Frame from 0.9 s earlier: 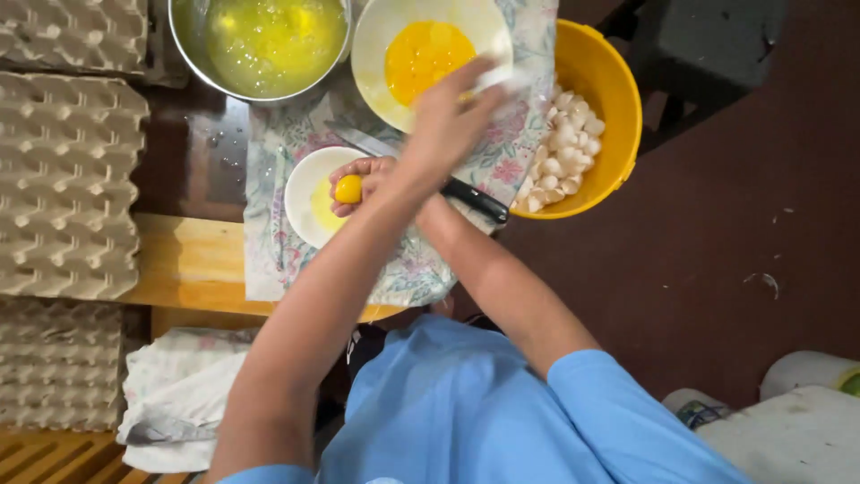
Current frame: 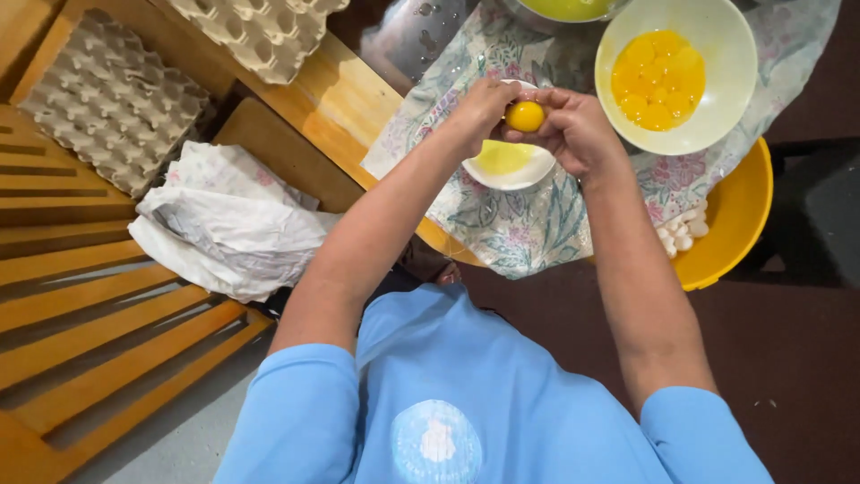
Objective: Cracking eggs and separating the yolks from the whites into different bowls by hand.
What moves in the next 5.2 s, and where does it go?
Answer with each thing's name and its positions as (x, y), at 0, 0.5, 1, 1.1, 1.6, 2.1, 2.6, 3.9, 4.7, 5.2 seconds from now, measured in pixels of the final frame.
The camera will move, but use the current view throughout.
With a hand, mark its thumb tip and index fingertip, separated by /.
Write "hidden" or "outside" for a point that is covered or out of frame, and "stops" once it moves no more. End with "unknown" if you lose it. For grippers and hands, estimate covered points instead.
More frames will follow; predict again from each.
egg yolk: (525, 116) (507, 123) (508, 125) (507, 123) (500, 125) (528, 133) (538, 132) (503, 124) (495, 122) (488, 119)
left hand: (519, 87)/(525, 99) (521, 88)/(531, 106) (528, 90)/(531, 109) (527, 94)/(529, 112) (519, 98)/(526, 112) (537, 102)/(541, 117) (515, 75)/(516, 87) (512, 87)/(521, 102) (507, 87)/(515, 110) (502, 85)/(510, 107)
right hand: (536, 131)/(522, 103) (579, 94)/(535, 63) (542, 75)/(528, 107) (536, 71)/(532, 120) (598, 39)/(567, 98) (545, 98)/(526, 106) (554, 95)/(522, 108) (543, 61)/(526, 79) (525, 73)/(520, 120) (555, 61)/(537, 117)

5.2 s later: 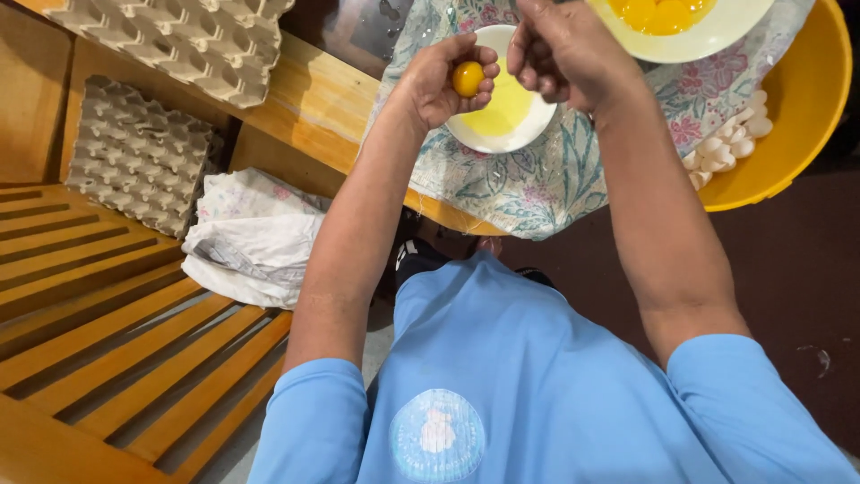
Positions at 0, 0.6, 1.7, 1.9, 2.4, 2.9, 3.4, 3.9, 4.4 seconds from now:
egg yolk: (468, 78) (475, 77) (475, 81) (478, 81) (491, 57) (502, 71) (522, 81) (491, 75) (499, 77)
left hand: (473, 35)/(488, 57) (488, 34)/(499, 59) (484, 38)/(500, 62) (487, 34)/(503, 61) (499, 11)/(516, 40) (517, 31)/(525, 53) (474, 22)/(485, 32) (486, 39)/(507, 48) (507, 37)/(521, 54)
right hand: outside/(511, 65) outside/(493, 64) (537, 14)/(510, 65) (535, 16)/(507, 58) (547, 11)/(512, 56) (539, 8)/(509, 48) (540, 21)/(503, 56) (508, 7)/(498, 47) (532, 19)/(512, 49)

